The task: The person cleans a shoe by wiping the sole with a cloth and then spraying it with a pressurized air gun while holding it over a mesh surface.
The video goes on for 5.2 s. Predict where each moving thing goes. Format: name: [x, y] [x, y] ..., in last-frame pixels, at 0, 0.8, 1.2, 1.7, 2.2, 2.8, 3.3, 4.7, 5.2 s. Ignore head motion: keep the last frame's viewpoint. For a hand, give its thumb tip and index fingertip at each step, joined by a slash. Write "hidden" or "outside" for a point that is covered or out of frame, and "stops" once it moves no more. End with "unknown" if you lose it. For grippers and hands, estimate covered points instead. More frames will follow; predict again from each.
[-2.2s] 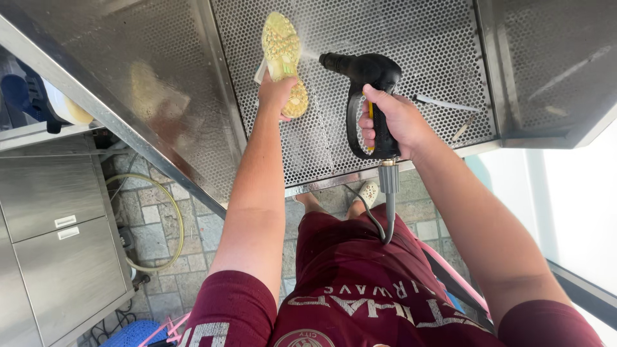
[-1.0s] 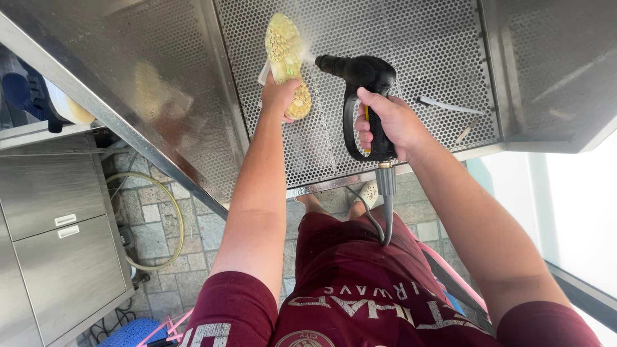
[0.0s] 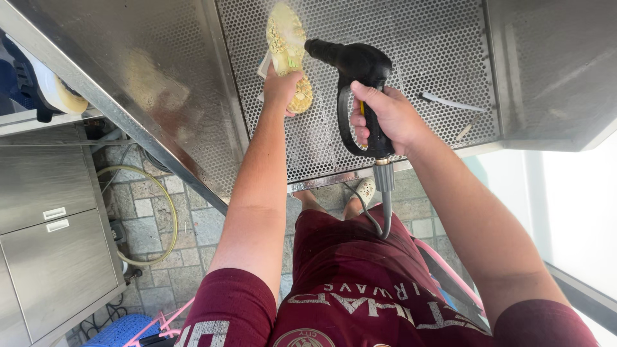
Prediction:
white sneaker with yellow sole: [287, 57] [290, 56] [290, 58] [291, 57] [292, 55] [317, 79] [330, 95] [303, 71] [294, 72]
black pressure spray gun: [362, 75] [350, 77] [349, 75] [346, 72] [355, 66] [437, 134] [435, 142] [426, 153] [419, 177]
left hand: [301, 75]/[273, 58] [305, 74]/[273, 58] [305, 75]/[272, 60] [306, 74]/[273, 60] [309, 76]/[274, 59] [317, 146]/[270, 90] [316, 187]/[274, 121] [308, 76]/[286, 85] [292, 76]/[309, 61]
right hand: [355, 83]/[358, 106] [342, 86]/[348, 108] [341, 84]/[347, 105] [337, 82]/[344, 103] [347, 80]/[348, 98] [423, 154]/[423, 149] [423, 161]/[423, 157] [415, 176]/[413, 171] [408, 204]/[407, 196]

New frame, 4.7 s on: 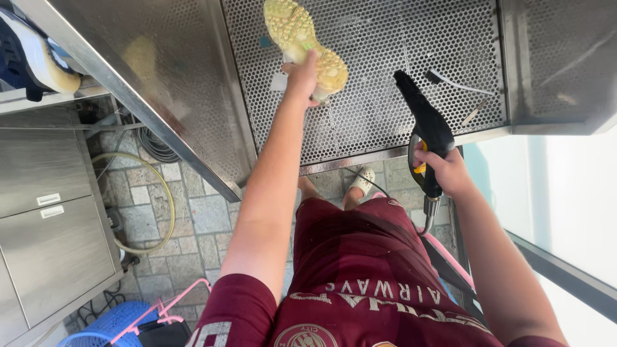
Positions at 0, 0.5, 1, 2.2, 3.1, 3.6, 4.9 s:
white sneaker with yellow sole: [306, 48] [296, 51] [294, 70] [294, 41] stops
black pressure spray gun: [431, 131] [424, 156] [425, 157] [376, 113] [369, 89] [364, 88] [370, 89]
left hand: [311, 53]/[288, 64] [293, 55]/[311, 40] [298, 70]/[290, 48] [303, 60]/[262, 37] [304, 60]/[266, 40] stops
right hand: [419, 155]/[417, 150] [412, 183]/[412, 176] [413, 182]/[413, 174] [369, 143]/[371, 141] [358, 118]/[362, 123] [353, 116]/[359, 122] [358, 112]/[362, 118]

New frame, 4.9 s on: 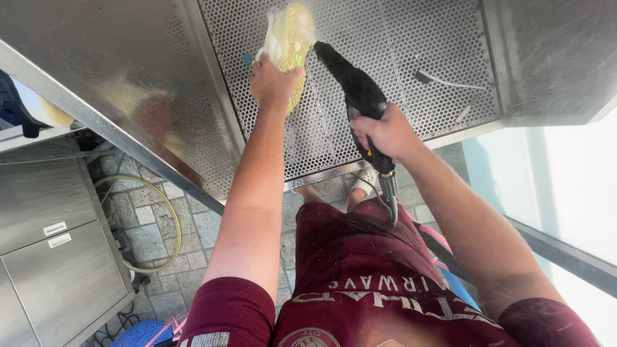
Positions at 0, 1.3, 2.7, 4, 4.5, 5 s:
white sneaker with yellow sole: [288, 53] [288, 55] [281, 67] [281, 67] [281, 67] [288, 62]
black pressure spray gun: [363, 99] [348, 59] [428, 132] [436, 122] [429, 121] [411, 132]
left hand: [301, 73]/[261, 57] [310, 79]/[262, 56] [399, 39]/[391, 58] [412, 39]/[404, 58] [384, 52]/[384, 66] [299, 95]/[263, 70]
right hand: [353, 124]/[358, 129] [338, 81]/[346, 87] [420, 163]/[420, 155] [430, 156]/[431, 151] [429, 157]/[428, 149] [413, 170]/[412, 162]

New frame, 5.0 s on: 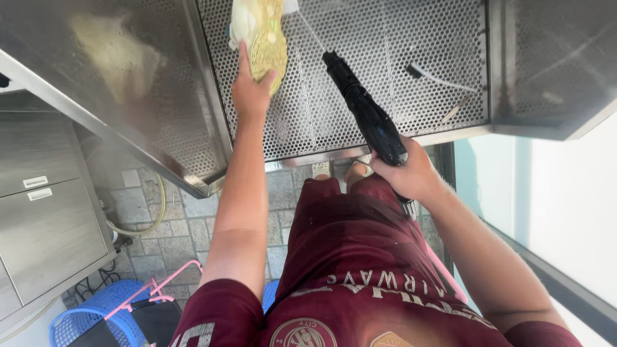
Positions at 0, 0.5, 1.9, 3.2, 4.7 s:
white sneaker with yellow sole: [260, 37] [269, 38] [269, 36] [279, 73] [262, 39]
black pressure spray gun: [376, 125] [364, 132] [369, 111] [420, 143] [375, 135]
left hand: [274, 73]/[237, 42] [282, 72]/[248, 42] [284, 74]/[251, 45] [284, 150]/[260, 97] [268, 80]/[245, 54]
right hand: [374, 163]/[375, 155] [360, 168]/[364, 161] [361, 148]/[364, 146] [405, 177]/[406, 172] [370, 167]/[372, 167]

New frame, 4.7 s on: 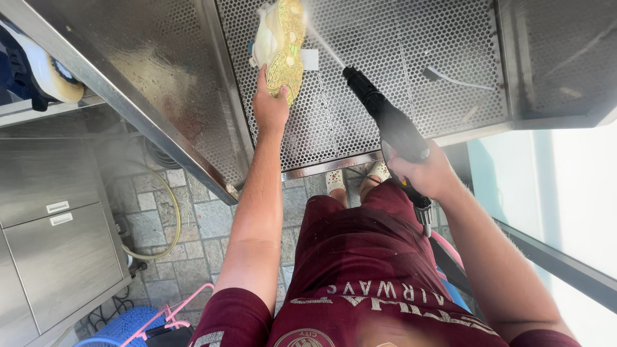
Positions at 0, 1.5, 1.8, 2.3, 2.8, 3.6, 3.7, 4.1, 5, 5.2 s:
white sneaker with yellow sole: [281, 48] [276, 35] [283, 25] [283, 28] [281, 21] [282, 18] [281, 16] [299, 36] [330, 90] [320, 98]
black pressure spray gun: [397, 133] [396, 133] [408, 157] [398, 166] [402, 162] [402, 160] [403, 158] [436, 136] [433, 128] [430, 122]
left hand: [285, 88]/[263, 65] [287, 64]/[260, 44] [301, 69]/[267, 34] [302, 71]/[269, 40] [303, 62]/[266, 26] [306, 60]/[268, 39] [306, 60]/[268, 39] [295, 70]/[279, 42] [252, 220]/[221, 165] [252, 234]/[216, 177]
right hand: [393, 165]/[395, 165] [393, 169]/[394, 162] [403, 191]/[405, 184] [395, 199]/[398, 193] [400, 201]/[402, 195] [400, 198]/[401, 192] [400, 197]/[402, 192] [420, 166]/[424, 161] [426, 149]/[425, 143] [423, 142]/[422, 136]

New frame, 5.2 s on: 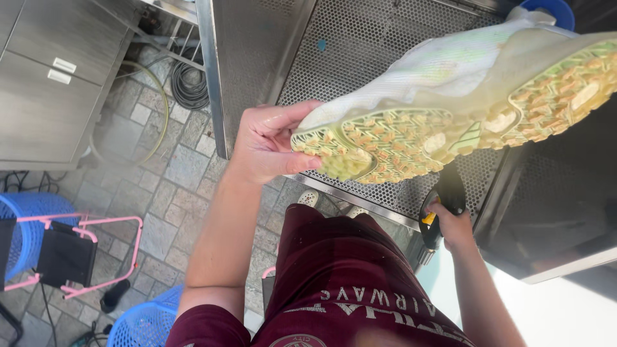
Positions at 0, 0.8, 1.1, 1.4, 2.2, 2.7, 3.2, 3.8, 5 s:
white sneaker with yellow sole: [453, 104] [345, 102] [338, 90] [361, 86] [369, 41] [369, 44] [372, 41] [372, 41] [375, 45]
black pressure spray gun: [447, 196] [453, 185] [456, 195] [463, 196] [430, 168] [436, 158] [436, 156] [439, 155] [446, 141]
left hand: [318, 167]/[325, 108] [319, 74]/[325, 59] [371, 62]/[366, 46] [363, 105]/[360, 60] [359, 77]/[352, 33] [357, 80]/[351, 36] [359, 80]/[353, 37] [359, 82]/[354, 38] [361, 84]/[355, 42]
right hand: [432, 207]/[434, 202] [438, 203]/[441, 198] [437, 212]/[441, 206] [442, 208]/[443, 206] [409, 188]/[413, 194] [415, 177]/[420, 184] [413, 176]/[418, 182] [415, 174]/[423, 181] [421, 162]/[428, 172]

